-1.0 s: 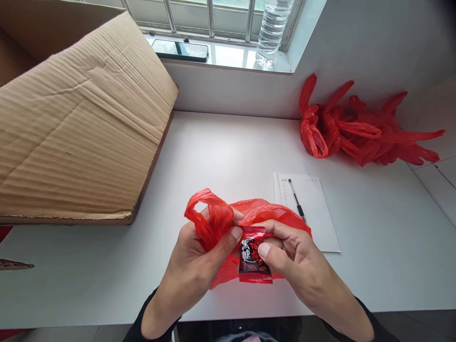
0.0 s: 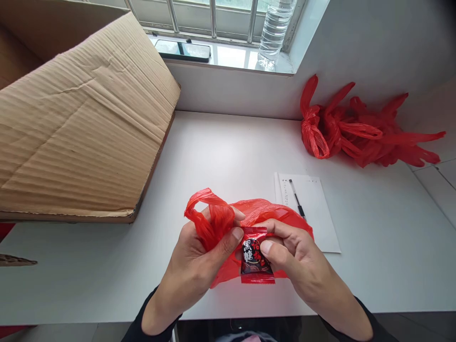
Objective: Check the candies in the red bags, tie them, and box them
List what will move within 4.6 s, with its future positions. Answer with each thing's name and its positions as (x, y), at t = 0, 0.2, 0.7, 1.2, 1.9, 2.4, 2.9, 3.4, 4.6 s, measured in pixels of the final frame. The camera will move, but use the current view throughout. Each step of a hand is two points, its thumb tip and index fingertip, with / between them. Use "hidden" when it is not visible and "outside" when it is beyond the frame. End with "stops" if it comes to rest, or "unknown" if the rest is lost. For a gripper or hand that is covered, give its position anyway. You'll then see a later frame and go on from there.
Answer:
red plastic bag of candies: (247, 231) (247, 231) (247, 231) (244, 239) (243, 242) (249, 254) (260, 306) outside (253, 234)
red and black candy packet: (255, 255) (257, 252) (258, 252) (257, 241) hidden hidden hidden hidden hidden
left hand: (246, 227)/(246, 228) (247, 226)/(247, 228) (245, 221)/(247, 223) (233, 215)/(237, 219) (207, 226)/(242, 266) (192, 217)/(212, 252) (190, 214)/(216, 237) outside (236, 210)/(267, 195)
right hand: (259, 240)/(253, 247) (258, 237)/(251, 245) (258, 232)/(250, 236) (261, 229)/(253, 230) (310, 254)/(304, 258) (302, 256)/(306, 264) (359, 277)/(331, 260) unknown

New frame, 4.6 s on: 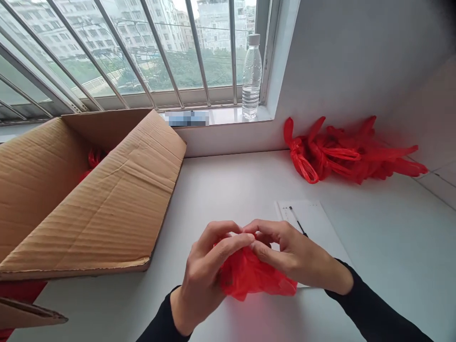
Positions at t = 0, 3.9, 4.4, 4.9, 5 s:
red plastic bag of candies: (302, 159) (302, 159) (302, 159) (292, 159) (275, 174)

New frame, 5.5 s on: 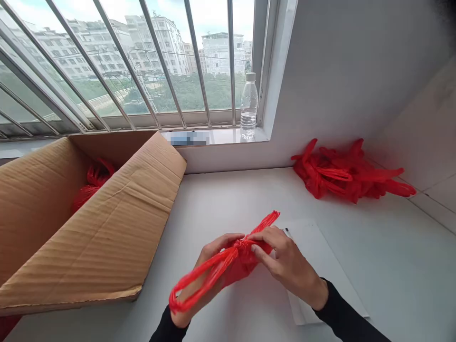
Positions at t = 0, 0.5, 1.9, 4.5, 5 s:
red plastic bag of candies: (239, 261) (247, 249) (240, 255) (252, 276) (252, 273)
left hand: (240, 253)/(245, 239) (229, 249)/(233, 239) (234, 258)/(218, 252) (223, 256)/(230, 259) (224, 251)/(231, 258)
right hand: (257, 242)/(250, 239) (266, 247)/(266, 249) (264, 272)/(253, 265) (282, 259)/(269, 266) (273, 257)/(293, 284)

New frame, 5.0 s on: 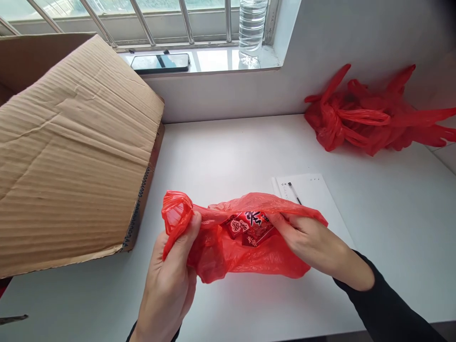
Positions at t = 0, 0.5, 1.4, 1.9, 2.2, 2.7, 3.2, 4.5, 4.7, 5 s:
red plastic bag of candies: (246, 237) (245, 237) (257, 252) (263, 262) (265, 264) (266, 263) (265, 263) (247, 282) (181, 286) (163, 257)
right hand: (269, 213)/(290, 238) (268, 221)/(252, 222) (281, 231)/(249, 219) (293, 285)/(269, 257) (295, 277)/(272, 251) (294, 273)/(277, 247) (293, 260)/(278, 239) unknown

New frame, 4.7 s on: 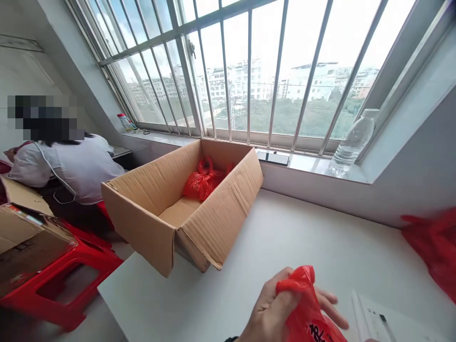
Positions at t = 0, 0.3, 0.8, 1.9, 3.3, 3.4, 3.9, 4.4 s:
red plastic bag of candies: (308, 312) (284, 283) (284, 316) (369, 340) outside (372, 335) (366, 319) (361, 331)
left hand: (291, 282)/(316, 293) (282, 273)/(302, 279) (243, 238)/(251, 252) (342, 265)/(344, 276) (388, 302)/outside (367, 283)/(373, 330) (399, 335)/(385, 296) (358, 318)/(379, 330)

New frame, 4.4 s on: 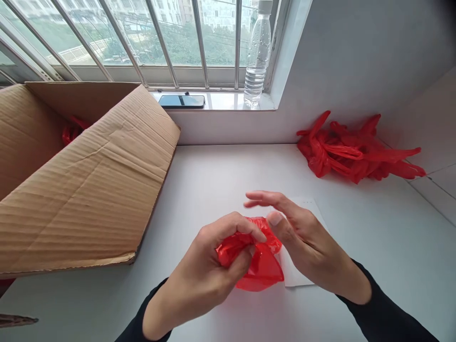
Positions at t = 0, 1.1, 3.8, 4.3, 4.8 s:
red plastic bag of candies: (253, 255) (242, 251) hidden hidden hidden
left hand: (252, 244)/(264, 246) (211, 259)/(214, 230) unknown
right hand: (268, 217)/(251, 204) (290, 207)/(283, 214) (283, 208)/(266, 193) (240, 249)/(243, 214) (249, 265)/(259, 205)

